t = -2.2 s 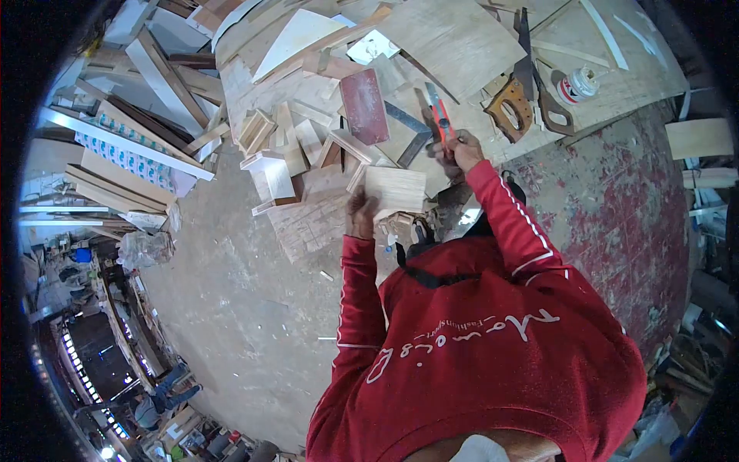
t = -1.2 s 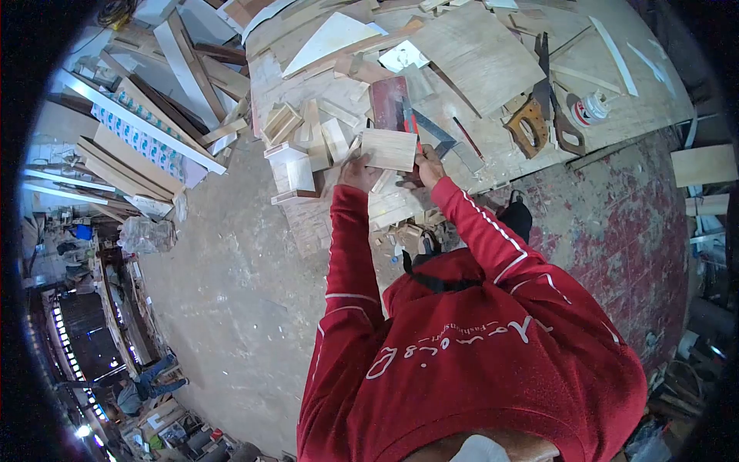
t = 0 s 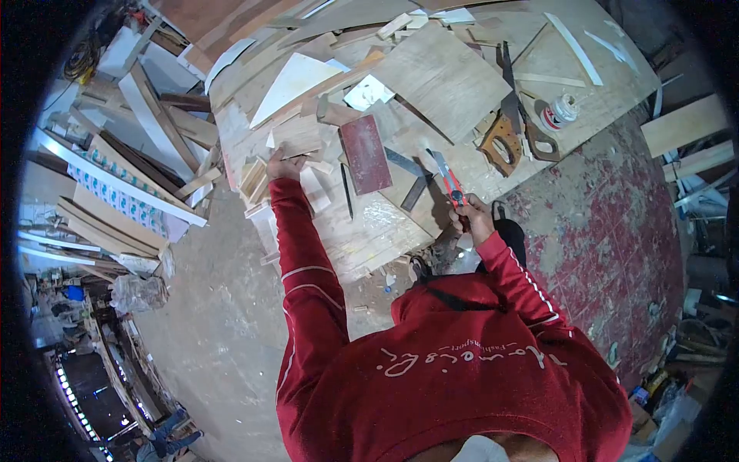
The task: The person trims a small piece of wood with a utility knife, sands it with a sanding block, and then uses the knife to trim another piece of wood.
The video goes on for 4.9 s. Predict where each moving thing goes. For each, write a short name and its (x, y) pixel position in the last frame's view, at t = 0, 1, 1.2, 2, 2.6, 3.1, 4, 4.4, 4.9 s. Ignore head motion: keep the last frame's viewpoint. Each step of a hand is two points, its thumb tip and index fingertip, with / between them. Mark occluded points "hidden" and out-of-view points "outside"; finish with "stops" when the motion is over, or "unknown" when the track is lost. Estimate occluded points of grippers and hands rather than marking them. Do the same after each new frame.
red utility knife: (449, 181) (462, 187) (463, 187) (475, 188) (472, 177) (470, 214) (467, 220) stops
small rectangular plywood panel: (297, 141) (294, 123) (292, 124) (395, 184) (427, 215) (430, 210) stops
left hand: (279, 146)/(285, 142) (281, 135)/(280, 132) (281, 135)/(278, 131) (352, 181)/(359, 174) (417, 215)/(413, 212) (427, 213)/(409, 206) (428, 212)/(398, 201) (436, 214)/(402, 200) (436, 215)/(406, 200)
right hand: (459, 209)/(457, 204) (468, 209)/(470, 210) (469, 209)/(471, 210) (471, 207)/(470, 210) (464, 196)/(466, 195) (475, 225)/(477, 222) (471, 231)/(475, 230) (469, 235)/(474, 231) (466, 234)/(473, 228)

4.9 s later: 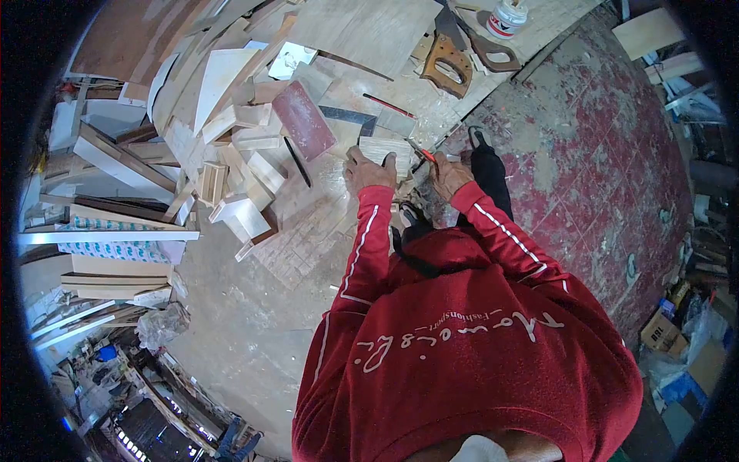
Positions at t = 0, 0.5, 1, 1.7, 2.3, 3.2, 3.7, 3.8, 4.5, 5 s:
left hand: (391, 159)/(355, 153) (399, 152)/(356, 152) (398, 151)/(358, 148) (398, 154)/(358, 140) (394, 154)/(358, 142) (392, 154)/(388, 138) (393, 151)/(362, 134) (401, 156)/(368, 137) (401, 159)/(365, 137) (396, 153)/(378, 131)

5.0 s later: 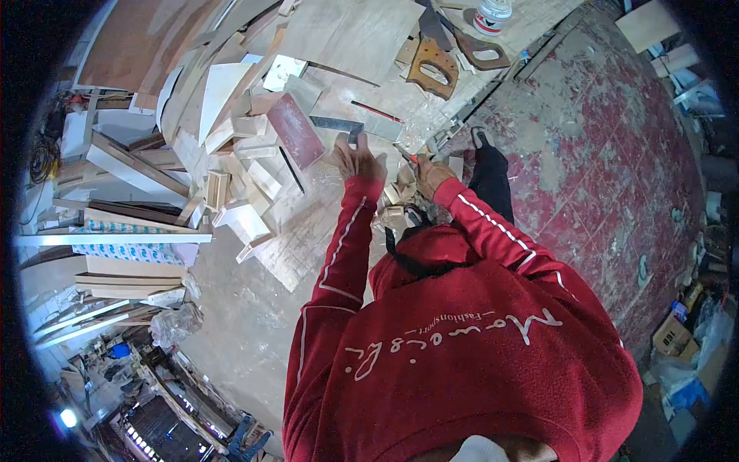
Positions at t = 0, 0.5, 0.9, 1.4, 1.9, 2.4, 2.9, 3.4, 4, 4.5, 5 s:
small rectangular plywood panel: (381, 156) (379, 162) (376, 165) (376, 175) (377, 173) (380, 157) (385, 166) stops
left hand: (382, 157)/(362, 138) (400, 187)/(384, 152) (395, 183)/(385, 151) (397, 189)/(385, 160) (389, 180)/(385, 160) (387, 150)/(368, 145) (388, 154)/(362, 152) (383, 153)/(370, 155) (384, 153)/(367, 154) (384, 154)/(374, 157) (382, 154)/(373, 156)

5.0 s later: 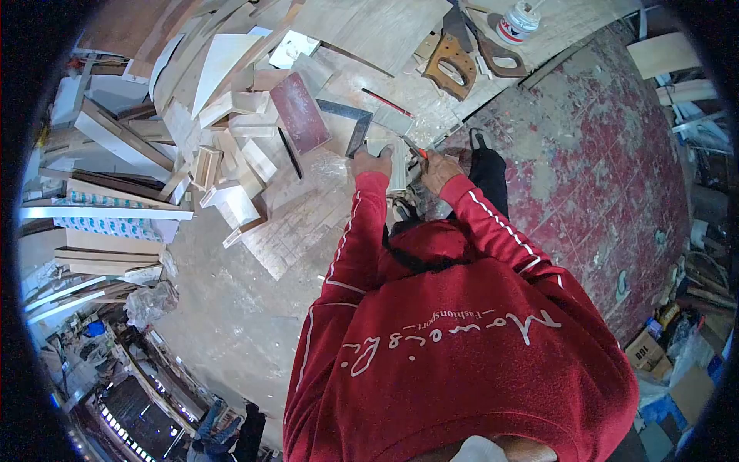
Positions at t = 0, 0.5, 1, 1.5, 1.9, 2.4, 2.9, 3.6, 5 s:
red utility knife: (419, 151) (418, 153) (416, 154) (419, 152) (433, 155) (425, 151) (439, 149) (430, 144) (414, 141)
small rectangular plywood panel: (390, 162) (390, 162) (390, 162) (392, 156) (405, 157) (392, 173) (390, 159) (388, 156) (385, 156)
left hand: (390, 147)/(379, 148) (391, 147)/(377, 148) (391, 149)/(374, 148) (386, 138)/(378, 137) (398, 161)/(393, 148) (376, 172)/(365, 158) (382, 162)/(363, 153) (381, 159)/(350, 146) (406, 147)/(411, 143)
right hand: (423, 164)/(428, 159) (423, 167)/(427, 160) (418, 169)/(424, 163) (422, 162)/(429, 163) (429, 132)/(421, 154) (419, 167)/(422, 171) (446, 151)/(442, 154) (434, 159)/(447, 147) (422, 161)/(431, 148)

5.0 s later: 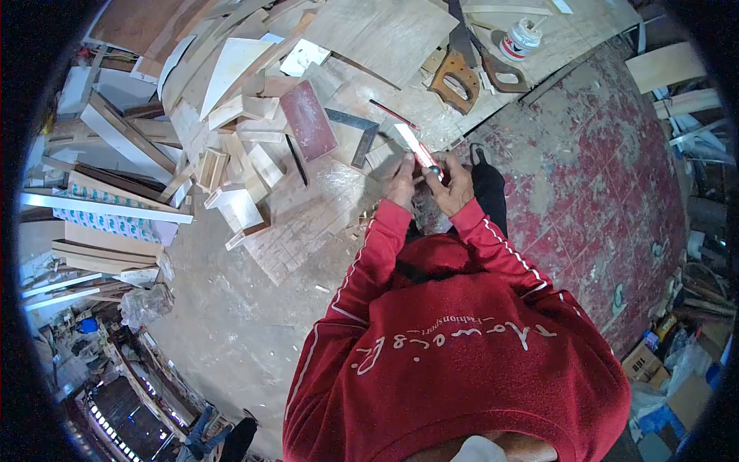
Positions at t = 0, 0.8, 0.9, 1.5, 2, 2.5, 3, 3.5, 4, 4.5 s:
red utility knife: (420, 151) (433, 164) (434, 162) (440, 169) (435, 173) (425, 174) (423, 175) (421, 169) (423, 163) (422, 163)
small rectangular plywood panel: (389, 161) (389, 161) (389, 161) (397, 180) (398, 180) (397, 178) (396, 178) (394, 172) (391, 162) (389, 165)
left hand: (412, 157)/(417, 154) (363, 153)/(367, 155) (370, 168)/(366, 168) (409, 204)/(395, 169) (404, 192)/(405, 169) (405, 192)/(404, 168) (404, 191)/(405, 169) (398, 185)/(396, 174) (390, 153)/(372, 137) (383, 154)/(367, 145)
right hand: (428, 171)/(436, 159) (435, 181)/(440, 170) (433, 179)/(442, 170) (424, 190)/(434, 182) (439, 181)/(441, 180) (426, 183)/(433, 181) (426, 190)/(431, 181) (428, 183)/(429, 175) (422, 182)/(430, 165) (419, 179)/(431, 168)

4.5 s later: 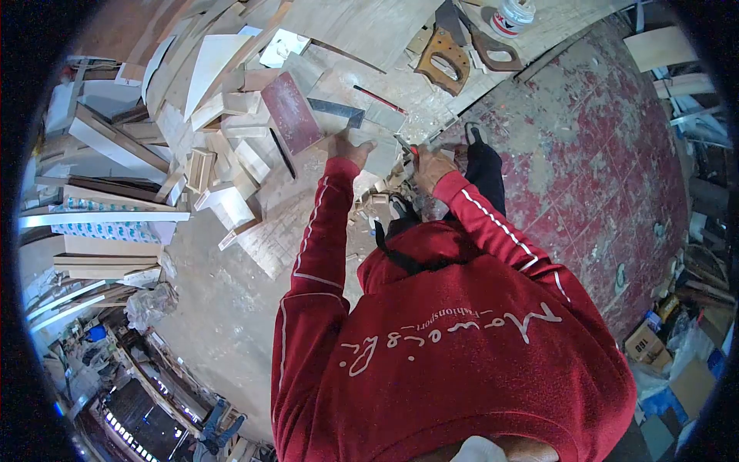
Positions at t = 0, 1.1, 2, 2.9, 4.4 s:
small rectangular plywood panel: (376, 152) (376, 153) (383, 150) (387, 165) (386, 163)
left hand: (371, 141)/(354, 132) (373, 145)/(355, 135) (384, 152)/(384, 136) (391, 178)/(399, 159) (390, 174)/(397, 152)
right hand: (408, 166)/(421, 153) (411, 164)/(413, 154) (410, 166)/(414, 167) (410, 159)/(422, 158) (409, 160)/(413, 159)

